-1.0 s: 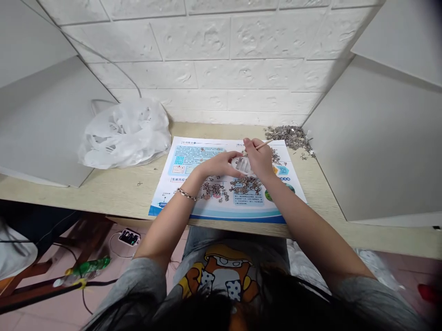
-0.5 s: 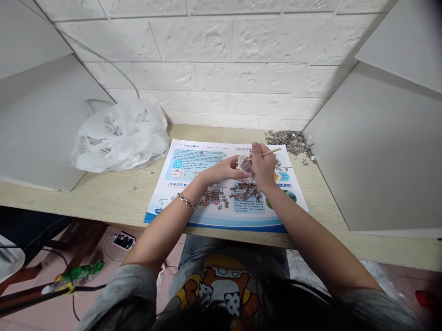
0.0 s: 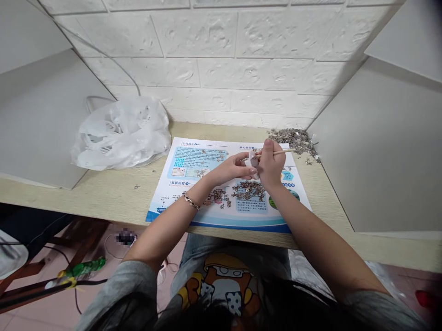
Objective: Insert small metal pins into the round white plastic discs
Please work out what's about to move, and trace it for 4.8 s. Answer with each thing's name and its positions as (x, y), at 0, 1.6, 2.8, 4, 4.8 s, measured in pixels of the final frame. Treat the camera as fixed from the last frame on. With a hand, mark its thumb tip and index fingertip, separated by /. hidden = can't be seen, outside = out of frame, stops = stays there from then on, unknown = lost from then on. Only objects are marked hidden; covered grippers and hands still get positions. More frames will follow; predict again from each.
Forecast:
round white plastic disc: (254, 163) (254, 159) (252, 158) (246, 160) (244, 159)
left hand: (258, 173)/(264, 157) (256, 172)/(261, 151) (253, 171)/(258, 149) (247, 160)/(252, 149) (244, 162)/(250, 151)
right hand: (269, 139)/(262, 154) (270, 137)/(264, 154) (260, 138)/(259, 154) (256, 155)/(257, 160) (249, 158)/(251, 167)

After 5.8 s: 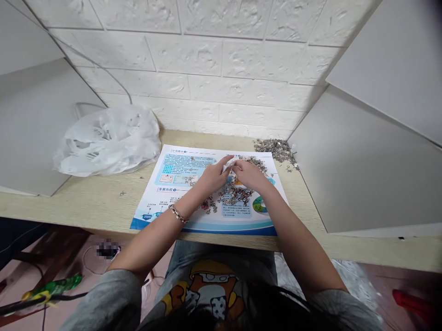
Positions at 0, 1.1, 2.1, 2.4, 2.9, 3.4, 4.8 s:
round white plastic disc: (229, 165) (227, 166) (228, 166) (229, 166) (229, 168) (231, 167) (220, 161)
left hand: (231, 167)/(234, 158) (224, 168)/(231, 161) (230, 168)/(234, 165) (227, 171)/(233, 160) (227, 172)/(235, 165) (227, 168)/(234, 162) (223, 161)/(227, 159)
right hand: (234, 167)/(232, 172) (232, 164)/(226, 164) (232, 166)/(231, 169) (234, 169)/(235, 175) (235, 172)/(238, 178) (234, 169)/(232, 174) (230, 163)/(235, 171)

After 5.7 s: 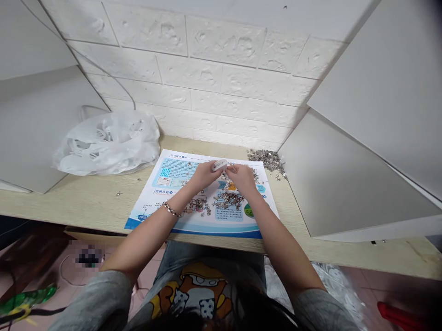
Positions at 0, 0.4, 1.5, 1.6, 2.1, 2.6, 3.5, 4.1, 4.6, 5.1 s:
round white plastic disc: (220, 165) (223, 170) (221, 171) (220, 171) (216, 174) (214, 176) (219, 182) (204, 155) (214, 164) (217, 169)
thin wooden stick: hidden hidden (234, 169) (237, 170) (234, 180) (231, 185) hidden hidden hidden hidden
left hand: (221, 171)/(222, 170) (222, 175)/(221, 174) (220, 174)/(218, 174) (222, 175)/(222, 172) (218, 173)/(222, 168) (217, 176)/(224, 170) (224, 183)/(228, 177) (198, 149)/(202, 147) (215, 166)/(213, 153) (221, 164)/(224, 160)
right hand: (228, 170)/(229, 176) (230, 172)/(234, 178) (233, 161)/(232, 167) (233, 161)/(231, 170) (227, 176)/(229, 185) (222, 180)/(231, 191) (222, 186)/(228, 199) (226, 196)/(227, 196) (227, 166)/(228, 169) (227, 168)/(226, 166)

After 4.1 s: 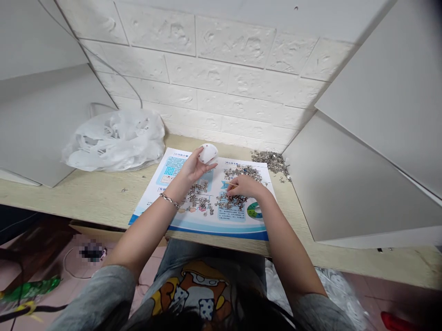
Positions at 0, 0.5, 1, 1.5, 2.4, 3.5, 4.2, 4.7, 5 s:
round white plastic disc: (208, 154) (217, 164) (221, 169) (221, 169) (223, 171) stops
left hand: (203, 148)/(206, 146) (219, 165)/(217, 153) (225, 164)/(228, 160) (221, 157)/(229, 158) (224, 160)/(230, 160) (225, 161)/(232, 160) (223, 160)/(228, 156) (228, 164)/(231, 158) (230, 167)/(228, 160)
right hand: (229, 196)/(230, 196) (231, 166)/(232, 169) (231, 168)/(230, 166) (231, 169)/(228, 165) (232, 168)/(229, 166) (233, 167)/(235, 176) (232, 164)/(232, 171) (233, 165)/(230, 166) (232, 166)/(232, 166)

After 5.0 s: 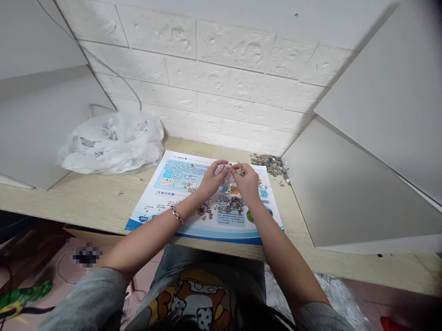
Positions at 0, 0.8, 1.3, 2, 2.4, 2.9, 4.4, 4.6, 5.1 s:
round white plastic disc: (226, 173) (224, 174) (233, 180) (233, 180) (232, 181) (234, 181) (227, 169) stops
thin wooden stick: (242, 171) (241, 170) (248, 171) (248, 172) (248, 173) (253, 174) (247, 170) stops
left hand: (230, 170)/(228, 164) (228, 168)/(227, 167) (233, 178)/(236, 170) (234, 179)/(238, 171) (235, 181)/(238, 171) (236, 181)/(237, 170) (228, 174)/(231, 165) (229, 175)/(233, 167) (228, 175)/(228, 162)
right hand: (232, 169)/(232, 170) (232, 169)/(229, 171) (237, 163)/(238, 175) (242, 162)/(237, 174) (239, 164)/(236, 176) (249, 162)/(242, 175) (236, 168)/(233, 169) (232, 172)/(231, 177) (233, 175)/(234, 179)

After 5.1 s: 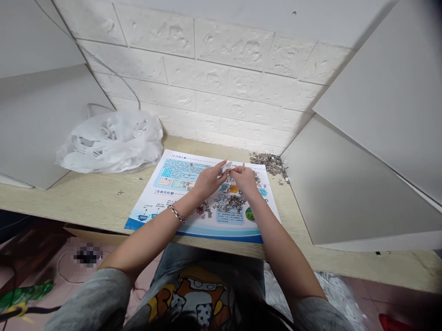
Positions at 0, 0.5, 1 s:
round white plastic disc: (227, 168) (215, 160) (220, 174)
left hand: (227, 174)/(227, 161) (217, 162)/(216, 158) (220, 169)/(221, 169)

